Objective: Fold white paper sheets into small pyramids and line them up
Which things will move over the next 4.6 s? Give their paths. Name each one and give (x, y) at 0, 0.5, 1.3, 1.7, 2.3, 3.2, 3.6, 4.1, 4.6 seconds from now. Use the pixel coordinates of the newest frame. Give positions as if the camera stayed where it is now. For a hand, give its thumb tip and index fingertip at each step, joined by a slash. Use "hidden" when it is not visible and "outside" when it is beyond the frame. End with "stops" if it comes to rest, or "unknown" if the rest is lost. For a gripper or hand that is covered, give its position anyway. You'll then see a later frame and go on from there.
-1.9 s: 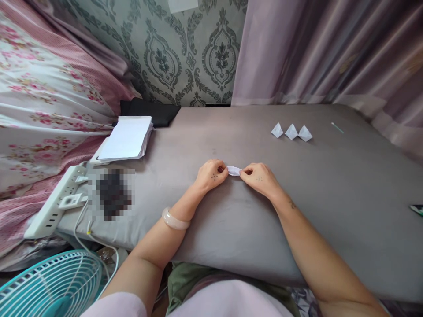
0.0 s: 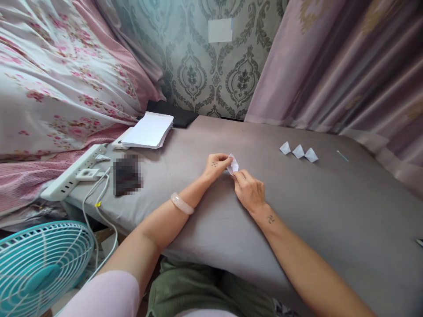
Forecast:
folded white paper pyramid: (233, 165) (230, 166) (239, 175) (243, 174) (243, 174) (235, 168) (232, 169) (237, 166) (235, 167)
left hand: (234, 158)/(234, 161) (234, 158)/(234, 159) (237, 170)/(237, 173) (239, 170)/(242, 169) (244, 168)/(244, 172) (235, 161)/(235, 163) (233, 160)/(231, 165) (234, 171)/(239, 163) (233, 166)/(236, 166)
right hand: (236, 176)/(233, 177) (241, 172)/(240, 165) (241, 172)/(237, 175) (244, 171)/(240, 169) (244, 169)/(240, 172) (236, 180)/(232, 181) (231, 182)/(230, 186) (236, 178)/(234, 183) (233, 179)/(232, 183)

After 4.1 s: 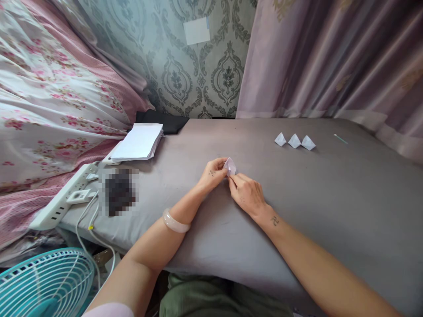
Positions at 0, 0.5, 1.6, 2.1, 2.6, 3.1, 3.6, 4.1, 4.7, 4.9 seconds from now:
folded white paper pyramid: (230, 166) (228, 167) (266, 139) stops
left hand: (229, 171)/(234, 162) (227, 166)/(230, 165) (220, 153)/(223, 162) (220, 154)/(223, 162) (223, 160)/(223, 164) (223, 161)/(224, 164) (222, 161)/(223, 164) (223, 161)/(223, 165) (216, 178)/(210, 180) (192, 184)/(189, 185)
right hand: (232, 179)/(230, 183) (229, 180)/(228, 184) (271, 146)/(267, 147) (273, 143)/(274, 139) (264, 165)/(260, 165) (270, 143)/(271, 138) (270, 141)/(268, 141) (249, 163)/(247, 158) (232, 180)/(229, 179) (231, 179)/(229, 178)

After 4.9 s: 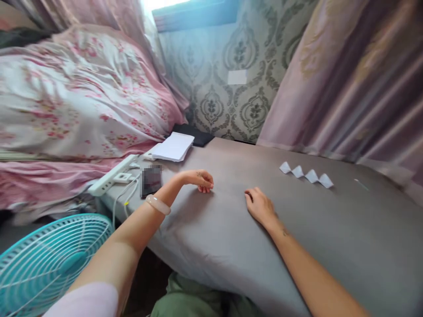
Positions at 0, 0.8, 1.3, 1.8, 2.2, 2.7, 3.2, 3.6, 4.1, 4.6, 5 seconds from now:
white paper sheet: (174, 145) (176, 145) (177, 144) (180, 144) (204, 145) (242, 179) (244, 186) stops
left hand: (214, 189)/(211, 190) (180, 161)/(178, 151) (179, 157)/(176, 153) (172, 145)/(173, 147) (192, 134)/(195, 133) (222, 185)/(224, 178) (217, 183)/(218, 191) (235, 178)/(235, 181) (246, 192)/(249, 186) (232, 182)/(230, 175) (236, 177)/(235, 173)
right hand: (246, 195)/(244, 194) (246, 194)/(245, 193) (246, 193)/(244, 193) (246, 194)/(244, 194) (247, 193)/(246, 188) (260, 192)/(272, 175) (256, 197)/(255, 198) (259, 194)/(262, 197) (250, 196)/(247, 187) (252, 200)/(253, 191) (257, 199)/(253, 194)

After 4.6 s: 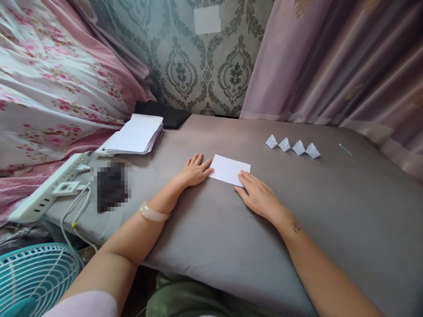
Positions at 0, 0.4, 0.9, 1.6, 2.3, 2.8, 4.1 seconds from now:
white paper sheet: (230, 170) (230, 169) (237, 160) (238, 179) (239, 176) (236, 185) (238, 177)
left hand: (214, 169)/(212, 159) (217, 164)/(216, 159) (227, 163)/(229, 164) (214, 171)/(217, 164) (223, 182)/(225, 183) (215, 185)/(231, 176) (222, 180)/(221, 183)
right hand: (237, 188)/(239, 175) (243, 185)/(239, 179) (267, 167)/(265, 157) (250, 179)/(248, 172) (263, 187)/(252, 181) (252, 191)/(243, 174) (247, 178)/(246, 179)

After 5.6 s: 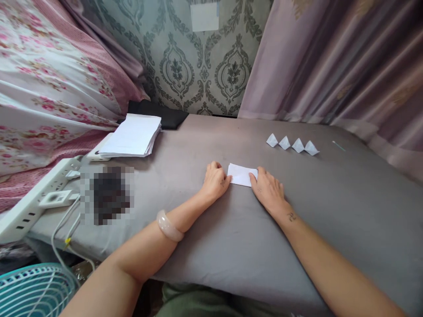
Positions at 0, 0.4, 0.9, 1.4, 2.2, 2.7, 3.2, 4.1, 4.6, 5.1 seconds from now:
white paper sheet: (242, 175) (243, 175) (246, 176) (244, 177) (255, 173) (245, 183) (247, 190) (247, 192) stops
left hand: (230, 176)/(226, 179) (230, 176)/(227, 170) (230, 177)/(226, 172) (234, 182)/(228, 178) (246, 181)/(245, 179) (241, 165)/(238, 168) (242, 166)/(238, 176) (243, 166)/(233, 180) stops
right hand: (253, 174)/(257, 174) (254, 177)/(253, 169) (233, 196)/(238, 188) (250, 183)/(254, 171) (261, 183)/(264, 153) (251, 181)/(246, 173) (256, 170)/(247, 175) (253, 168)/(255, 186) stops

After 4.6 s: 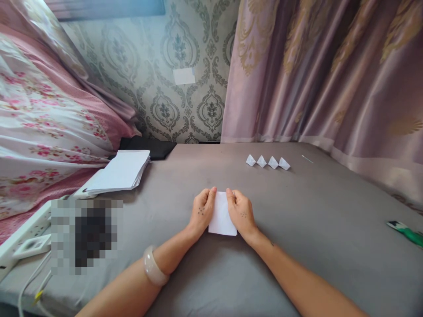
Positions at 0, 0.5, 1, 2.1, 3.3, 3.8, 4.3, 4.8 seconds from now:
white paper sheet: (222, 213) (224, 214) (233, 204) (234, 207) (228, 199) (222, 185) (221, 192) (228, 192)
left hand: (217, 189)/(210, 203) (217, 188)/(212, 203) (234, 204)/(232, 212) (226, 200)/(222, 189) (220, 196)/(223, 189) (212, 190)/(212, 185) (211, 196)/(213, 190) (221, 198)/(222, 196)
right hand: (228, 189)/(231, 204) (229, 189)/(232, 204) (241, 183)/(242, 197) (241, 180)/(232, 188) (230, 196)/(228, 197) (234, 197)/(224, 200) (238, 201)/(228, 199) (237, 190)/(232, 188)

